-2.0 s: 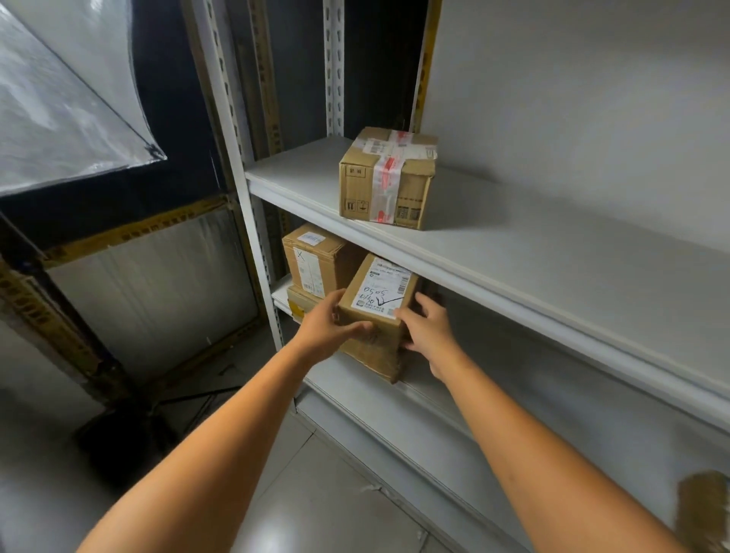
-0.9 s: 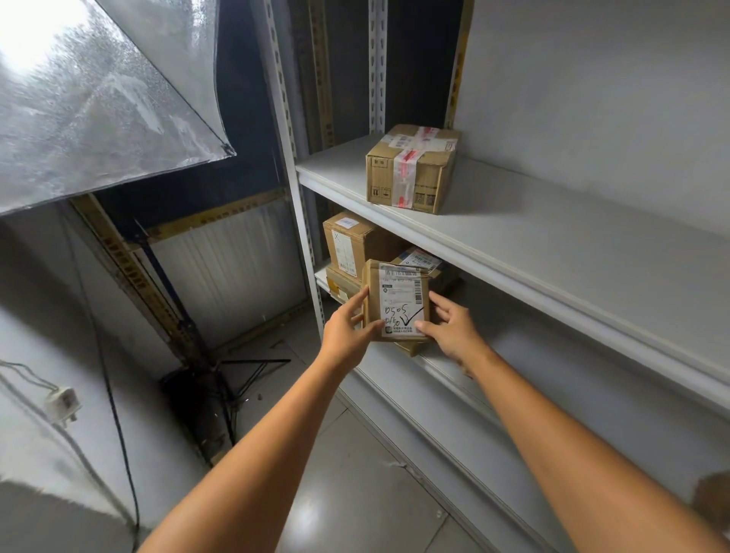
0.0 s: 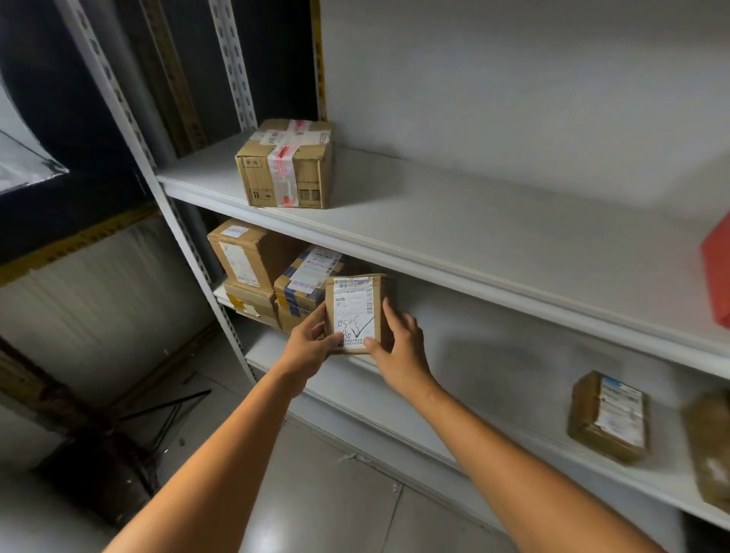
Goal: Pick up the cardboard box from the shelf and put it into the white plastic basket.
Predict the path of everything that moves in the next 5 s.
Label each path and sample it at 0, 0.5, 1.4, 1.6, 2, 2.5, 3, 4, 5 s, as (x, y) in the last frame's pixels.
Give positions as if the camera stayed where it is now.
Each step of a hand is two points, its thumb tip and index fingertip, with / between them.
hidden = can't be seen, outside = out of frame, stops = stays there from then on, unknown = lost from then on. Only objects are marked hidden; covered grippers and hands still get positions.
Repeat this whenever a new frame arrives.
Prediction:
small cardboard box with check-marked label: (357, 312) (518, 369) (646, 404) (650, 405) (650, 405) hidden hidden hidden hidden
blue checkered cardboard box: (308, 279) (308, 279) (308, 279) (308, 279) (308, 279) (311, 280) (311, 281) outside hidden
left hand: (341, 338)/(328, 305) (503, 392)/(492, 353) (603, 399)/(585, 380) (521, 377)/(508, 358) (341, 346)/(334, 333) (276, 283)/(267, 278) (292, 293)/(283, 282) outside unknown
right hand: (370, 338)/(388, 296) (536, 401)/(540, 371) (666, 425)/(667, 412) (634, 396)/(636, 383) (446, 339)/(448, 319) (324, 275)/(334, 266) (320, 288)/(338, 272) outside unknown

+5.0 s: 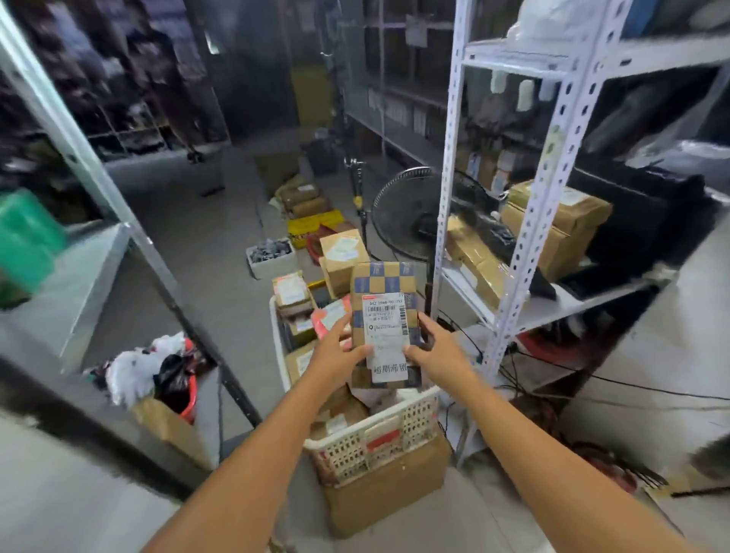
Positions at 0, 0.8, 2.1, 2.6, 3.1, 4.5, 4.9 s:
blue checkered cardboard box: (384, 323) (290, 270) (284, 269) stops
left hand: (370, 345)/(353, 308) (282, 281)/(268, 265) (277, 258)/(273, 252) (343, 259)/(343, 254) (573, 326)/(571, 314) outside outside
right hand: (404, 348)/(403, 313) (304, 274)/(303, 258) (326, 244)/(327, 240) (425, 277)/(431, 274) outside unknown

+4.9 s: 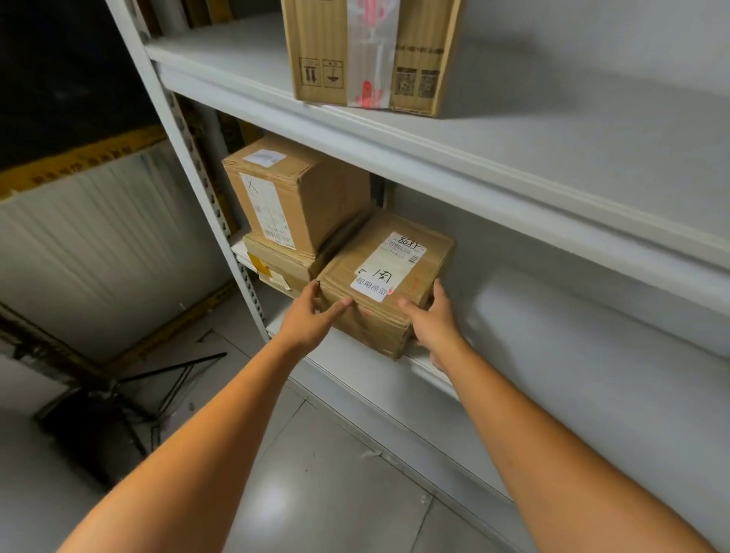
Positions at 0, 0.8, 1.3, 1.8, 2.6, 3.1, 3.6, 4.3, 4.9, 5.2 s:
wide cardboard box with handwritten numbers on label: (386, 279) (423, 396) hidden hidden hidden hidden hidden hidden hidden hidden
left hand: (351, 298)/(322, 278) (356, 423)/(317, 378) unknown
right hand: (397, 299)/(434, 278) (430, 406)/(429, 337) outside unknown

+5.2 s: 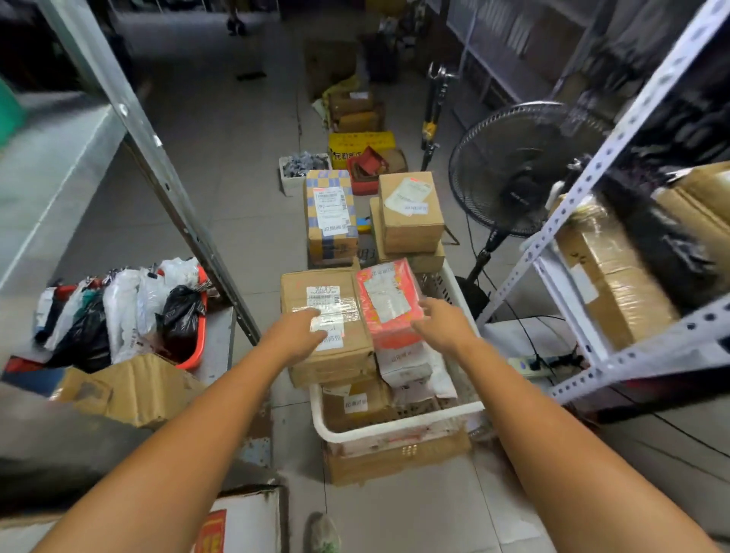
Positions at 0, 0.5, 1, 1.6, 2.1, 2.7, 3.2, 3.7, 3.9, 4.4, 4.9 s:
tall cardboard box with X-marked label: hidden hidden hidden hidden hidden hidden hidden outside outside outside (599, 451)
left hand: (325, 330)/(317, 310) (672, 401)/(653, 360) outside outside unknown
right hand: (413, 321)/(417, 305) outside outside unknown

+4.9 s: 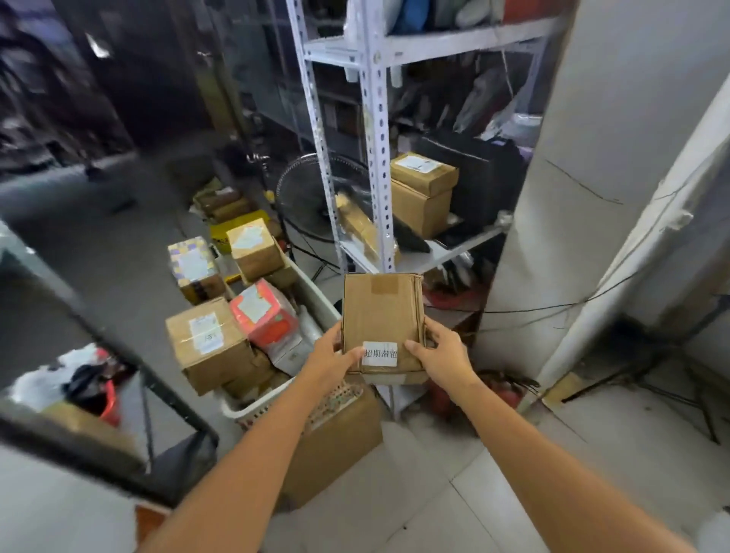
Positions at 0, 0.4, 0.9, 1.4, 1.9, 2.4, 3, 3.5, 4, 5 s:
tall cardboard box with X-marked label: (383, 325) (264, 291) (196, 286) (186, 306) stops
left hand: (363, 348)/(351, 318) (240, 308)/(222, 289) (178, 289)/(157, 276) (168, 303)/(145, 298) (165, 299)/(149, 291) (200, 268)/(202, 259) (422, 265)/(421, 256) (649, 291)/(652, 287) outside outside
right hand: (406, 341)/(417, 314) (278, 295)/(284, 275) (209, 274)/(208, 258) (197, 287)/(194, 274) (202, 281)/(202, 272) (270, 261)/(277, 257) (513, 283)/(521, 273) outside outside outside

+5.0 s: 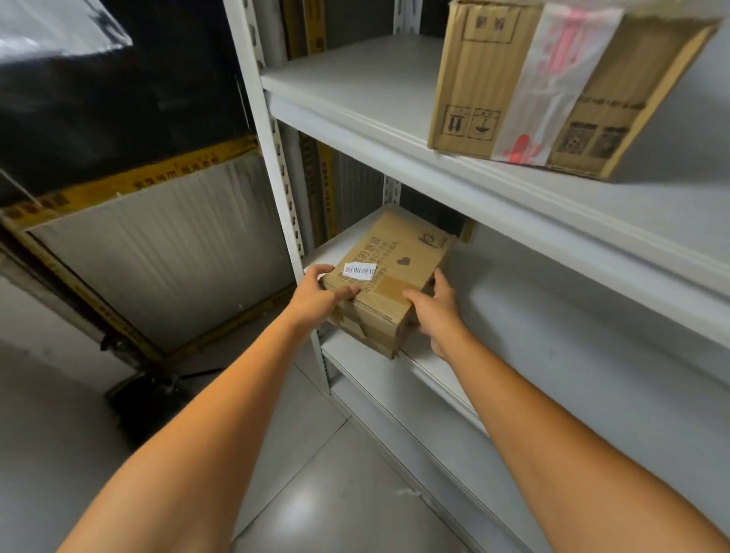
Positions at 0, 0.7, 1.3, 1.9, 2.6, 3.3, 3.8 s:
flat cardboard box with heart print: (386, 277) (242, 465) hidden hidden hidden hidden hidden
left hand: (360, 287)/(340, 270) outside/(119, 512) unknown
right hand: (404, 292)/(428, 267) (322, 489)/(309, 369) unknown

